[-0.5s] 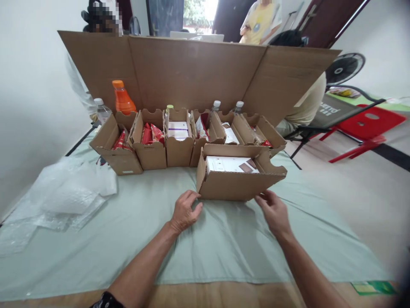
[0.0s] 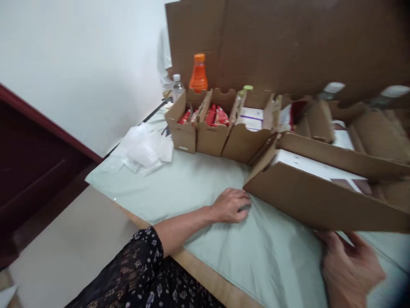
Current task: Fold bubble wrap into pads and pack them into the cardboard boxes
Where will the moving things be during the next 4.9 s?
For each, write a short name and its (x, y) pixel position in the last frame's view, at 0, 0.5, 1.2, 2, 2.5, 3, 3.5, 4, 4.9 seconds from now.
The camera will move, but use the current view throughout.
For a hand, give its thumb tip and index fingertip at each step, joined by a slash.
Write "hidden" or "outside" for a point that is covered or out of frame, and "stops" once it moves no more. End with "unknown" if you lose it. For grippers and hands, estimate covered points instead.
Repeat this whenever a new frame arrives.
bubble wrap sheet: hidden (138, 145) (130, 141) (243, 261) (236, 249) (236, 239) (232, 235) (240, 240) (231, 236)
left hand: (244, 212)/(250, 206) (139, 158)/(142, 148) (122, 139)/(125, 136) (230, 243)/(227, 230) (213, 246)/(221, 230) (191, 201)/(198, 197) (206, 224)/(214, 220) (206, 224)/(219, 208) (189, 232)/(191, 236)
right hand: (318, 228)/(328, 223) (318, 228)/(322, 227) (331, 230)/(335, 226) (317, 277)/(286, 260) (258, 251)/(252, 242) (306, 284)/(301, 274) (287, 252)/(281, 247) (305, 280)/(307, 287) outside/(292, 306)

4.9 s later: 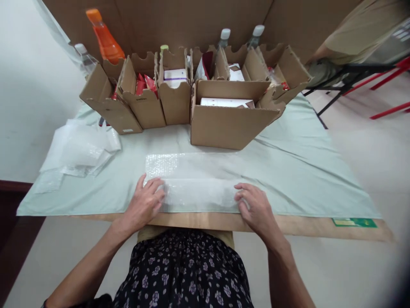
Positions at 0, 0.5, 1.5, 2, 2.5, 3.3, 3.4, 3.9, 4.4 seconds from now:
bubble wrap sheet: (191, 181) (191, 183) (192, 184) (191, 184) (194, 191) (194, 184) (193, 184) (192, 190) (182, 180)
left hand: (159, 197)/(162, 199) (190, 185)/(191, 166) (157, 196)/(154, 180) (171, 214)/(173, 194) (148, 190)/(150, 190) (150, 180)/(142, 169) (150, 180)/(146, 171) (145, 173)/(143, 174) (161, 138)/(165, 137)
right hand: (243, 199)/(237, 200) (200, 175)/(193, 164) (240, 202)/(240, 187) (234, 205)/(228, 203) (242, 214)/(240, 196) (235, 183)/(239, 176) (232, 181)/(235, 175) (231, 197)/(230, 185) (196, 206)/(195, 198)

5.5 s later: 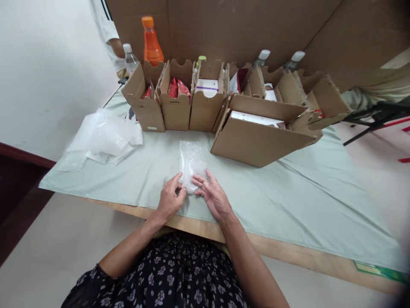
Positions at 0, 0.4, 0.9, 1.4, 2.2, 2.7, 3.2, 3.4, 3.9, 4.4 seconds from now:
bubble wrap sheet: (192, 168) (192, 168) (189, 168) (194, 174) (194, 175) (194, 176) (193, 173) (193, 172) (192, 174) (191, 179)
left hand: (183, 187)/(183, 173) (181, 191)/(186, 183) (183, 195)/(185, 188) (183, 194)/(187, 194) (185, 187)/(186, 183) (182, 193)/(187, 185) (185, 182)/(186, 177) (185, 178)/(185, 174) (185, 186)/(185, 175) (184, 178)/(184, 176)
right hand: (202, 181)/(203, 168) (200, 184)/(200, 168) (198, 192)/(189, 188) (195, 193)/(191, 192) (198, 196)/(194, 186) (198, 190)/(194, 186) (204, 191)/(202, 179) (201, 191)/(196, 180) (200, 186)/(194, 180) (196, 186)/(194, 174)

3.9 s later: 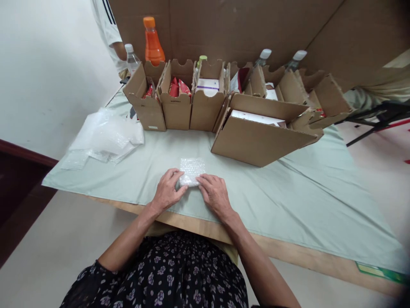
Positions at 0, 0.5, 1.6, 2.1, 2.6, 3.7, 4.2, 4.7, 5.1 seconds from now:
cardboard box with white carton: (260, 130) (260, 130) (260, 130) (260, 130) (260, 130) (260, 130) (260, 130) (260, 136) (208, 138)
bubble wrap sheet: (192, 173) (191, 178) (191, 184) (241, 180) (340, 109) (299, 129) (293, 148) (285, 171) (277, 195)
left hand: (185, 185)/(185, 174) (184, 176)/(184, 175) (191, 187)/(192, 181) (216, 188)/(217, 171) (240, 129)/(247, 123) (242, 129)/(246, 129) (239, 131)/(250, 116) (238, 144)/(231, 128) (191, 153)/(179, 142)
right hand: (200, 185)/(194, 179) (196, 185)/(194, 173) (196, 192)/(195, 186) (239, 181)/(240, 177) (343, 114)/(359, 113) (285, 118)/(292, 122) (314, 117)/(320, 124) (275, 156)/(275, 152) (237, 162)/(239, 150)

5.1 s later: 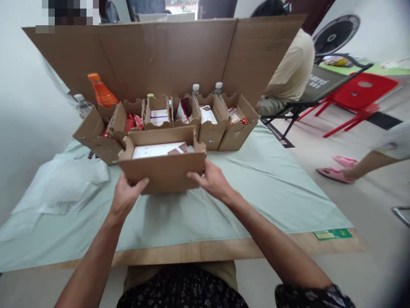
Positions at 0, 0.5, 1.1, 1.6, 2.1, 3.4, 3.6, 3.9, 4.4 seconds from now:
cardboard box with white carton: (163, 161) (194, 183) (198, 181) (296, 169) (273, 130) (266, 127) (266, 127) (265, 126) (264, 124)
left hand: (150, 179)/(139, 171) (165, 187)/(164, 176) (206, 219)/(189, 191) (276, 206)/(266, 175) (255, 203)/(262, 185) (236, 132)/(240, 121) (233, 132)/(232, 133) (231, 133)/(230, 135) (231, 134)/(232, 131)
right hand: (190, 176)/(191, 164) (213, 219)/(217, 199) (224, 212)/(216, 193) (296, 200)/(296, 196) (274, 146)/(273, 142) (264, 145)/(265, 136) (265, 145)/(264, 136) (263, 145)/(263, 136) (261, 145)/(261, 137)

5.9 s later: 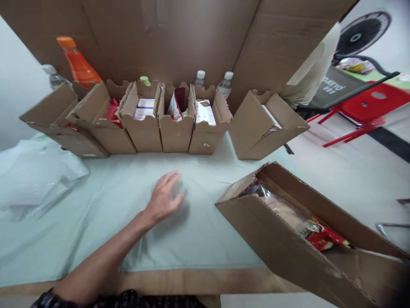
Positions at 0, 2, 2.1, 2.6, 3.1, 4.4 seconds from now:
bubble wrap sheet: hidden (111, 188) (143, 195) (151, 191) (164, 201) (166, 213)
left hand: (180, 191)/(181, 174) (114, 206)/(120, 204) (149, 217)/(152, 214) (147, 209)/(150, 202) (148, 195)/(154, 194) (159, 215)/(163, 197)

